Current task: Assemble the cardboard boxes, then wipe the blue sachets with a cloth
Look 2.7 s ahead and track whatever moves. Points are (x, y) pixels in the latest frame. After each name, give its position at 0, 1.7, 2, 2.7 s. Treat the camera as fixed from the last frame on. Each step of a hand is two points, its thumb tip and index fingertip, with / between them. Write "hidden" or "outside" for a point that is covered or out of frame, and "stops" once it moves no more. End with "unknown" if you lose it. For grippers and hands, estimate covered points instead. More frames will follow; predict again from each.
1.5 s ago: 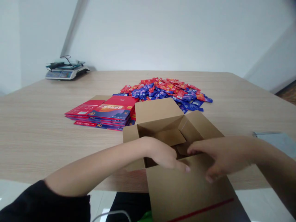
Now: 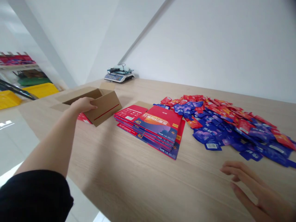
red printed cardboard box: (92, 106) (123, 102) stops
red printed cardboard box: (150, 119) (151, 117) (162, 116) (293, 167)
left hand: (99, 108)/(95, 103) (129, 105)/(120, 106) unknown
right hand: (231, 187)/(222, 174) (176, 133)/(174, 132) (194, 142)/(194, 136) outside

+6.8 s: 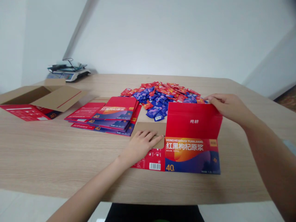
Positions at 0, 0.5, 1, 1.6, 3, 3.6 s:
red printed cardboard box: (178, 145) (174, 160) (172, 160) (172, 161) (168, 157) (169, 145)
left hand: (151, 142)/(162, 136) (155, 152)/(159, 140) (162, 156)/(160, 141) (157, 147)/(155, 147) (143, 143)/(142, 142) (132, 126)/(139, 129)
right hand: (208, 97)/(204, 102) (210, 154)/(201, 151) (198, 187)/(188, 150) (192, 181)/(184, 149) (192, 163)/(190, 158) (192, 143)/(188, 140)

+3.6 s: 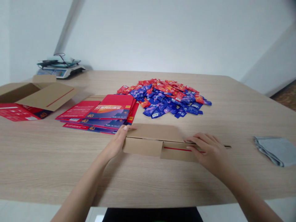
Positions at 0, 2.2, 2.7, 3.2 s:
left hand: (128, 126)/(136, 129) (120, 123)/(133, 128) unknown

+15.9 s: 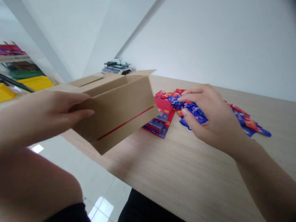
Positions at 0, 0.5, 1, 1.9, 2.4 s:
red printed cardboard box: hidden (55, 120) (69, 105) (98, 93) (117, 66)
right hand: (185, 112)/(176, 106) (172, 128)/(166, 131) (175, 133)/(171, 136) (179, 129)/(175, 131) (217, 143)/(210, 141)

